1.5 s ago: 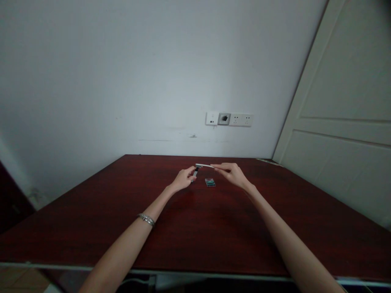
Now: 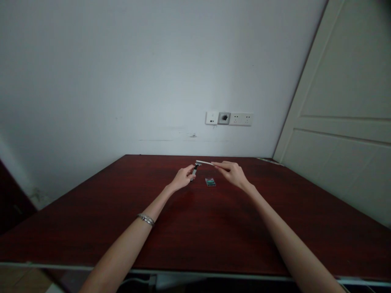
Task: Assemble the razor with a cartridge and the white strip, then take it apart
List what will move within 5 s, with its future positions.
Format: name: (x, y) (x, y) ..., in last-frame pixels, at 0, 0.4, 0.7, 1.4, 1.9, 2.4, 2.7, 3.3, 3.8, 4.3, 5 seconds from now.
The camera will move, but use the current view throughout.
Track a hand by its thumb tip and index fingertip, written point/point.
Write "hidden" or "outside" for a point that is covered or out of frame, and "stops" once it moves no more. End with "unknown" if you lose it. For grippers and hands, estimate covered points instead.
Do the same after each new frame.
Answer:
left hand: (194, 176)/(198, 169) (195, 176)/(198, 169) (195, 176)/(198, 170) (197, 173)/(195, 171) (195, 173)/(195, 170) (195, 174)/(196, 170) (197, 176)/(199, 168) (198, 177)/(200, 171) (198, 177)/(200, 170) (197, 178)/(200, 171) (194, 174)/(190, 172)

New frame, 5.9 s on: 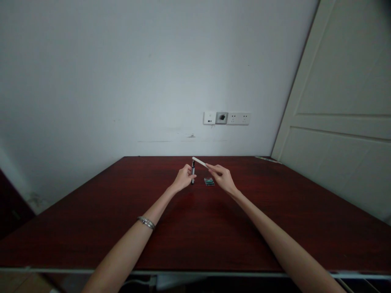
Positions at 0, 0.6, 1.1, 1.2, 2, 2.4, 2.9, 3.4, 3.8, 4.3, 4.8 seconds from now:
right hand: (211, 170)/(207, 163) (214, 162)/(211, 158) (212, 164)/(209, 161) (211, 165)/(208, 161) stops

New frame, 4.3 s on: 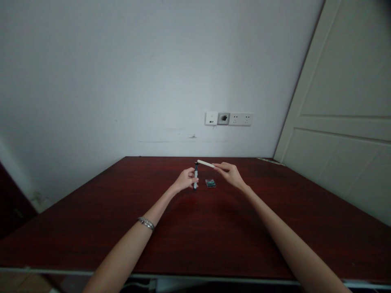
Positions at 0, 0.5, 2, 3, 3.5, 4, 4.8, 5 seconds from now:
white toothbrush with dark bristles: (213, 166) (212, 165) (207, 176) (207, 175) (205, 179) (202, 181) (204, 176) (200, 184)
right hand: (216, 168)/(213, 164) (215, 168)/(212, 164) (208, 179)/(206, 185) (207, 178)/(206, 184) (205, 181)/(204, 188) (203, 182)/(202, 188) stops

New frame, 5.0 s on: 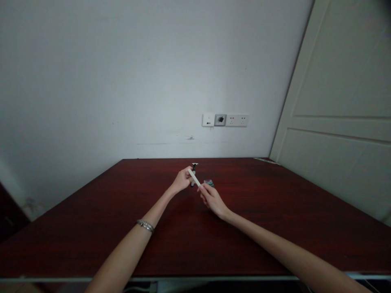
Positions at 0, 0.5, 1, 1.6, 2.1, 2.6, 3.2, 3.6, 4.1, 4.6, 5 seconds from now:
white toothbrush with dark bristles: (199, 185) (209, 165) (207, 172) (209, 166) (212, 167) (211, 166) (206, 164) (209, 160) (208, 165) (208, 166) (203, 174)
right hand: (201, 184)/(199, 190) (214, 168)/(206, 164) (212, 172)/(204, 168) (214, 170)/(205, 167) (215, 170)/(208, 167) (214, 168)/(207, 165) (209, 166)/(203, 161) (211, 164)/(206, 159) (213, 167)/(207, 161) (209, 167)/(208, 175) (203, 174)/(203, 181)

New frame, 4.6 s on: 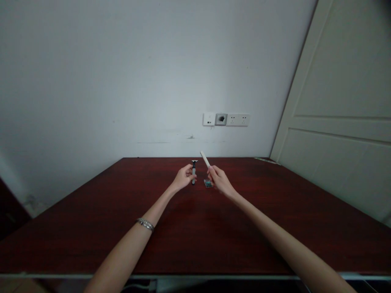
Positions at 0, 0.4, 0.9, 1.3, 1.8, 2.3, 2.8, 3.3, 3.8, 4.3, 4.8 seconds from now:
white toothbrush with dark bristles: (208, 165) (203, 173) (202, 173) (200, 173) (198, 182) (211, 164) (212, 178) (214, 189) (212, 196) (223, 188) (224, 190)
right hand: (210, 167)/(208, 174) (203, 174)/(203, 181) (202, 176)/(201, 184) (200, 177)/(199, 185) (200, 182)/(199, 189) (213, 166)/(209, 167) (212, 179)/(210, 180) (211, 188)/(209, 189) (208, 194)/(207, 192) (219, 186)/(218, 185) (219, 189)/(219, 188)

